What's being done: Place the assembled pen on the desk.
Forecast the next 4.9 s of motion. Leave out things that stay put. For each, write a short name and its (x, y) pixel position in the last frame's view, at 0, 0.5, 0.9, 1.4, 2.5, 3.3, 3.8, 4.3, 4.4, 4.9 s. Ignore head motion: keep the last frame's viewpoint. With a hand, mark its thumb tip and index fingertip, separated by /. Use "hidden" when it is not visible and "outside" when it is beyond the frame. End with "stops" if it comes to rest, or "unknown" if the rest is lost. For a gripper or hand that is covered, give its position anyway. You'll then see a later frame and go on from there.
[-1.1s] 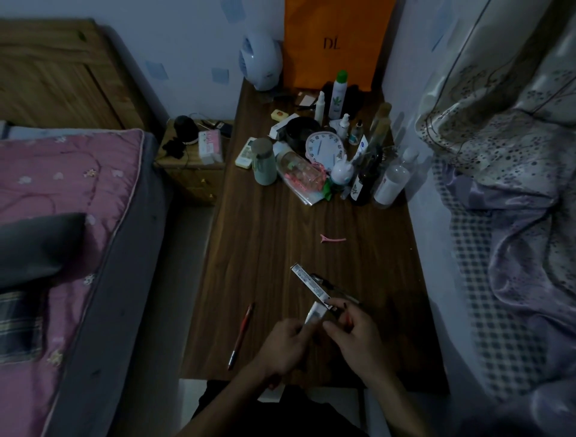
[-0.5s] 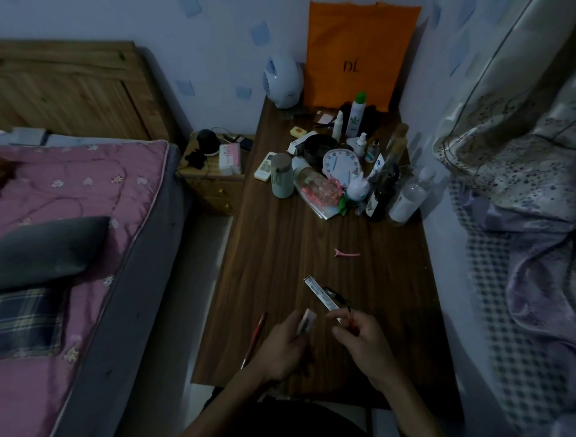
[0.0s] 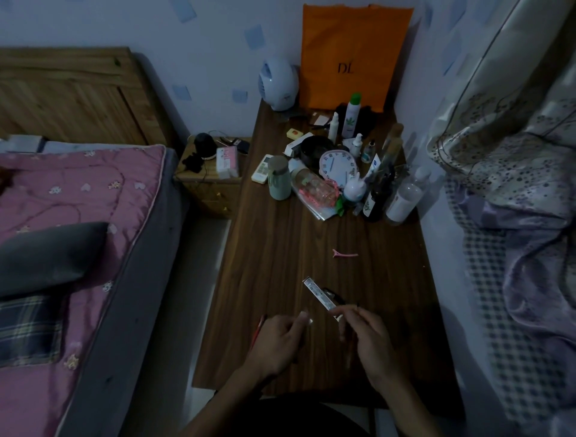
long white pen box with a red end: (301, 330) (260, 399) (297, 337) (296, 347) (288, 341) (291, 351) (292, 348) stops
slim red pen: (346, 332) (346, 321) (342, 318) (334, 320) hidden hidden hidden hidden hidden hidden
left hand: (308, 309)/(303, 345) (305, 315)/(304, 349) (309, 327)/(309, 349) (314, 344)/(304, 350) (305, 336)/(302, 345) (309, 351)/(304, 344) (308, 351)/(296, 352) (311, 349)/(300, 355) (311, 351)/(296, 355) (309, 339)/(303, 353)
right hand: (343, 309)/(328, 316) (364, 297)/(346, 312) (359, 301)/(341, 309) (343, 300)/(327, 314) (300, 330)/(300, 299) (303, 336)/(298, 331) (305, 325)/(298, 320) (305, 326)/(301, 307) (303, 329)/(303, 308) (303, 335)/(299, 326)

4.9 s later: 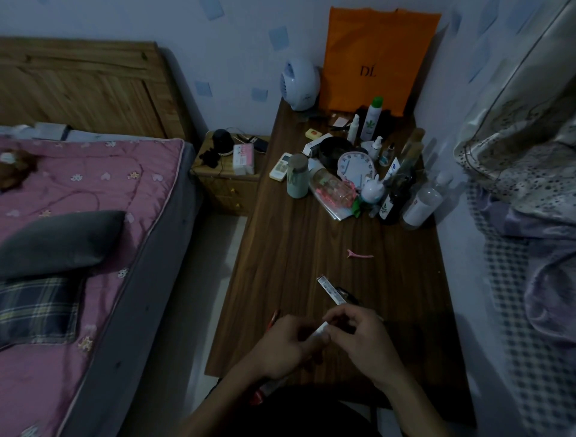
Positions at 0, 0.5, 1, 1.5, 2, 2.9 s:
long white pen box with a red end: (311, 338) (311, 332) (311, 328) (309, 333) (304, 340) (315, 351)
left hand: (329, 333)/(322, 346) (324, 324)/(323, 340) (317, 317)/(315, 340) (309, 329)/(308, 349) (305, 338)/(300, 359) (279, 331)/(283, 337)
right hand: (322, 328)/(320, 319) (322, 322)/(319, 315) (324, 316)/(321, 305) (329, 310)/(331, 302) (318, 318)/(319, 306) (312, 322)/(314, 312)

